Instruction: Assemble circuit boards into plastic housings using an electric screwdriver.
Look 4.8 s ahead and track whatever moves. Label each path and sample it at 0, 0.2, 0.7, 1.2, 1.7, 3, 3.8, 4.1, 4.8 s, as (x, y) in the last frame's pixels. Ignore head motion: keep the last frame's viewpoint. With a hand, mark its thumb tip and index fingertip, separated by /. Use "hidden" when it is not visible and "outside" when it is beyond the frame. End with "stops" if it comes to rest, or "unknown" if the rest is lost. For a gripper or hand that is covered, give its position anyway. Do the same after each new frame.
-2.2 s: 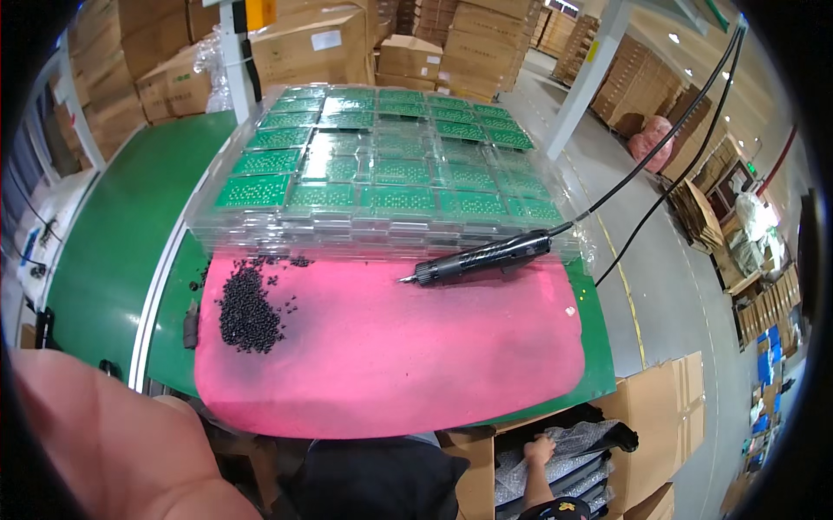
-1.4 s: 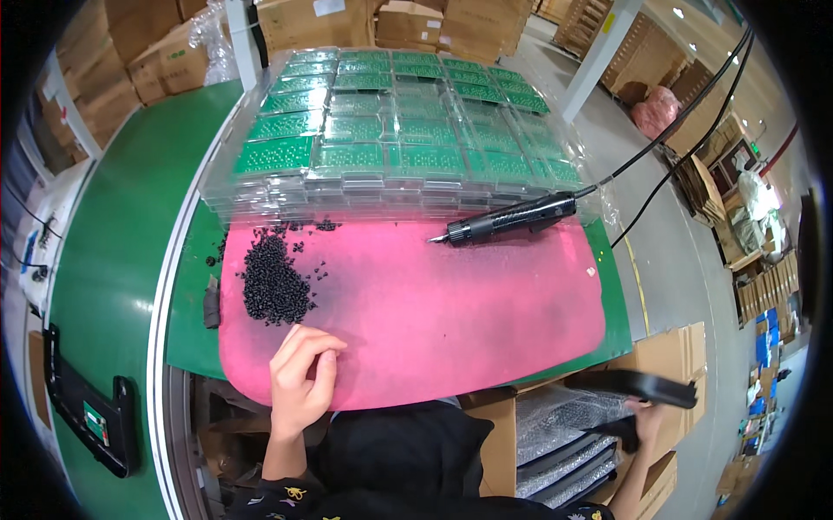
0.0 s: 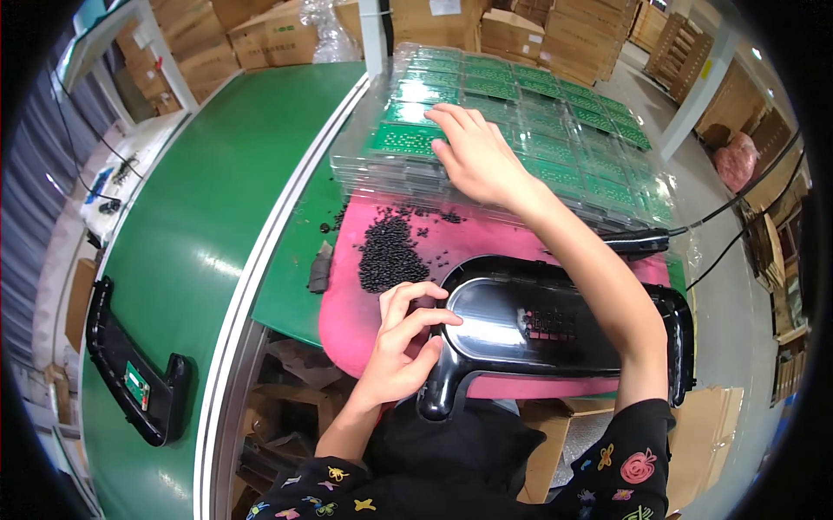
black plastic housing: (553, 325) (548, 323) (548, 328) (542, 340) (542, 340) (542, 340) (543, 311) (527, 307) (527, 307)
green circuit board: (406, 140) (406, 140) (402, 136) (449, 252) (592, 294) (542, 309) (543, 303) (533, 303) (533, 303)
black electric screwdriver: (625, 243) (625, 243) (625, 243) (625, 243) (625, 243) (625, 243) (625, 243) (625, 243) (604, 199)
left hand: (435, 343)/(457, 322) (427, 345)/(454, 336) (425, 359)/(437, 370) (465, 372)/(465, 274) (523, 372)/(553, 288) (495, 324)/(519, 281) (499, 322)/(521, 278) (498, 249)/(503, 225) (430, 245)/(436, 231)
right hand: (437, 148)/(431, 120) (419, 128)/(416, 111) (423, 120)/(417, 102) (499, 248)/(481, 232) (580, 284)/(568, 269) (572, 341)/(581, 298) (574, 334)/(583, 292) (613, 298)/(632, 253) (602, 189)/(603, 166)

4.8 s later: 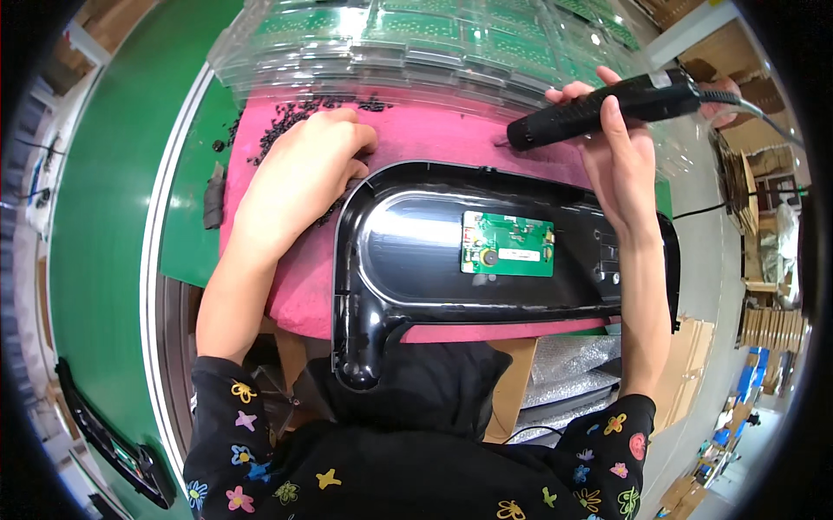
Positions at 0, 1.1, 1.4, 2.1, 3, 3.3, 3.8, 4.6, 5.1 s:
black electric screwdriver: (601, 110) (640, 316) (638, 312) (666, 253) (653, 224) (653, 221) (648, 272) (626, 247) (623, 226)
small black screws: hidden (491, 249) (492, 245) hidden hidden hidden hidden (477, 229) hidden
left hand: (356, 167)/(363, 146) (473, 257)/(488, 230) (472, 252)/(492, 229) (451, 246)/(459, 230) (458, 263)/(444, 242) (462, 262)/(446, 239) (469, 270)/(461, 242) (459, 249)/(462, 215) (455, 197)/(453, 188)
right hand: (609, 100)/(603, 69) (721, 420)/(743, 330) (708, 423)/(732, 326) (708, 244)/(682, 207) (681, 213)/(653, 174) (671, 214)/(647, 171) (762, 336)/(746, 262) (763, 284)/(735, 208) (701, 231)/(651, 169)

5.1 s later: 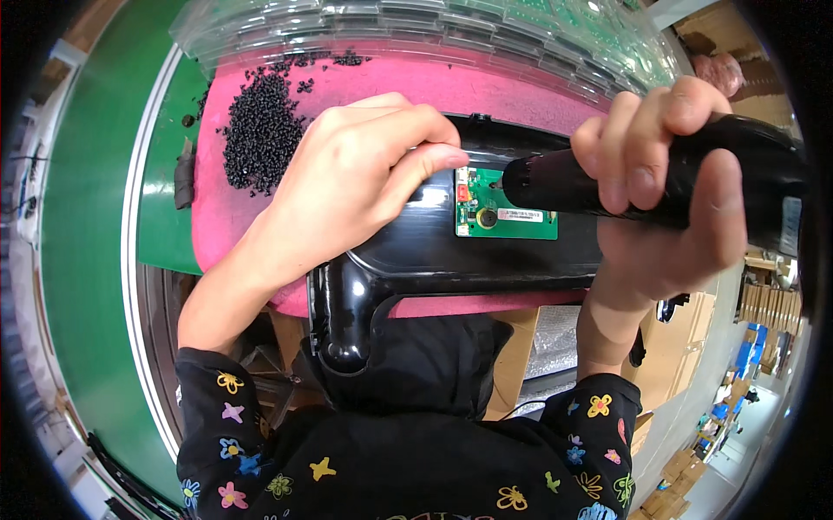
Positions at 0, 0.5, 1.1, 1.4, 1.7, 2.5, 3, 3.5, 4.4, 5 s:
black electric screwdriver: (644, 182) (629, 163) (630, 158) (621, 155) (613, 147) (615, 112) (625, 226) (632, 251) (607, 255) (609, 272)
left hand: (445, 155)/(442, 144) (453, 174)/(441, 161) (455, 205)/(455, 184) (454, 202)/(453, 183) (455, 199)/(452, 181) (454, 194)/(450, 177) (453, 196)/(452, 174) (460, 184)/(461, 177) (461, 197)/(449, 179) (457, 211)/(449, 191)
right hand: (740, 189)/(678, 110) (666, 132)/(607, 88) (667, 139)/(614, 86) (667, 140)/(610, 90) (634, 122)/(580, 86) (618, 139)/(545, 94) (763, 294)/(717, 159) (743, 324)/(697, 189) (590, 407)/(566, 276) (640, 315)/(611, 204)

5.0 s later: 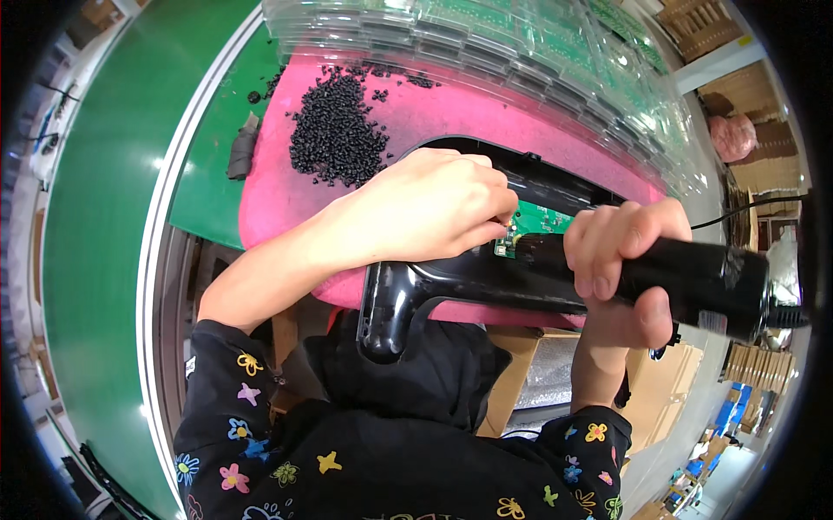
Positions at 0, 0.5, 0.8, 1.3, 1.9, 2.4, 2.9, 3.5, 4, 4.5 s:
black plastic housing: (534, 238) (534, 238) (534, 238) (534, 238) (534, 238) (534, 238) (534, 238) (534, 238) (533, 269) (447, 219)
green circuit board: (536, 226) (536, 226) (536, 226) (536, 226) (536, 226) (536, 226) (536, 226) (536, 226) (534, 261) (385, 192)
black electric screwdriver: (638, 270) (658, 295) (661, 298) (653, 291) (694, 269) (686, 265) (687, 244) (626, 165) stops
left hand: (498, 231)/(493, 212) (499, 242)/(505, 226) (500, 246)/(503, 228) (488, 245)/(494, 223) (481, 243)/(491, 216) (474, 245)/(491, 219) (479, 238)/(491, 212) (496, 232)/(505, 221) (376, 355)/(360, 370) (223, 468)/(282, 417)
right hand: (657, 303)/(636, 230) (722, 395)/(725, 297) (716, 402)/(727, 301) (721, 393)/(726, 288) (732, 278)/(706, 225) (703, 307)/(675, 235) (719, 276)/(676, 216) (698, 247)/(692, 214) (707, 354)/(717, 353) (621, 374)/(632, 392)

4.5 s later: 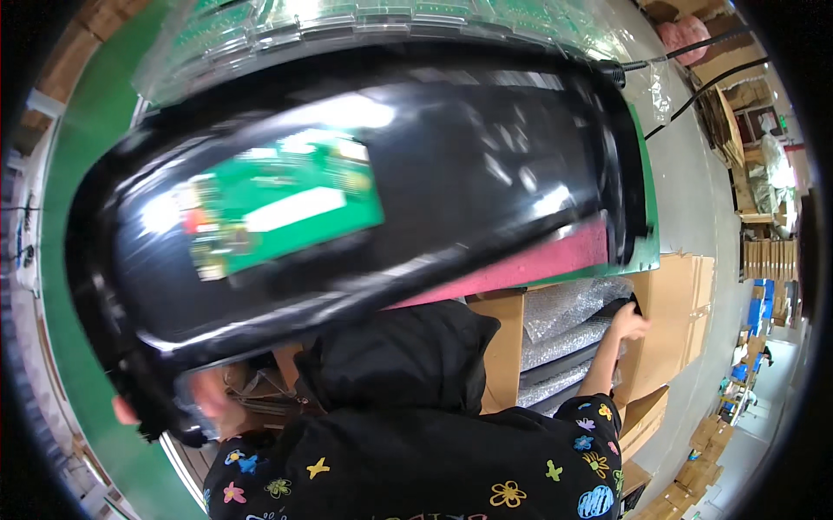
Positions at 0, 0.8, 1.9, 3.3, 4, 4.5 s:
black plastic housing: (351, 208) (64, 319) (73, 378) stops
green circuit board: (284, 204) (71, 327) (75, 385) stops
black plastic housing: hidden (609, 327) (642, 328) (449, 200) (427, 198) (412, 193)
left hand: (214, 487)/(251, 433) (79, 326)/(84, 288) (503, 424)/(553, 346) (331, 145)/(347, 121) (364, 144)/(364, 130) (367, 119)/(357, 52)
right hand: (633, 304)/(649, 319) (589, 345)/(582, 351) (741, 306)/(736, 271) unknown

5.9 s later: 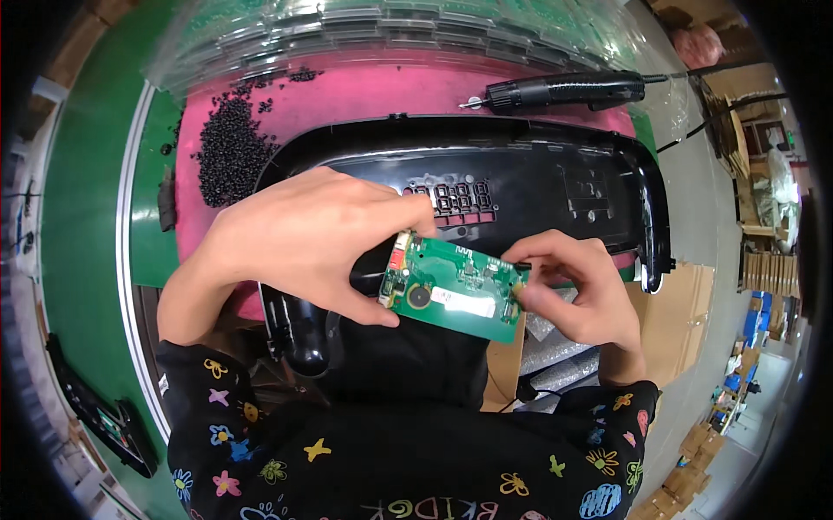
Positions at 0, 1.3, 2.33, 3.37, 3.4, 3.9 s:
black electric screwdriver: (564, 91) (564, 91) (564, 91) (599, 79) (591, 84) (610, 145)
green circuit board: (454, 287) (455, 190) (461, 182) stops
left hand: (377, 306)/(416, 237) (395, 238)/(399, 162) (374, 166)/(382, 106) (362, 78)/(374, 65) (380, 88)/(394, 74) (426, 137)/(448, 113)
right hand: (525, 288)/(513, 259) (511, 225)/(512, 161) (567, 168)/(580, 109) (691, 60)/(648, 11) (700, 72)/(654, 15) (746, 199)/(735, 104)

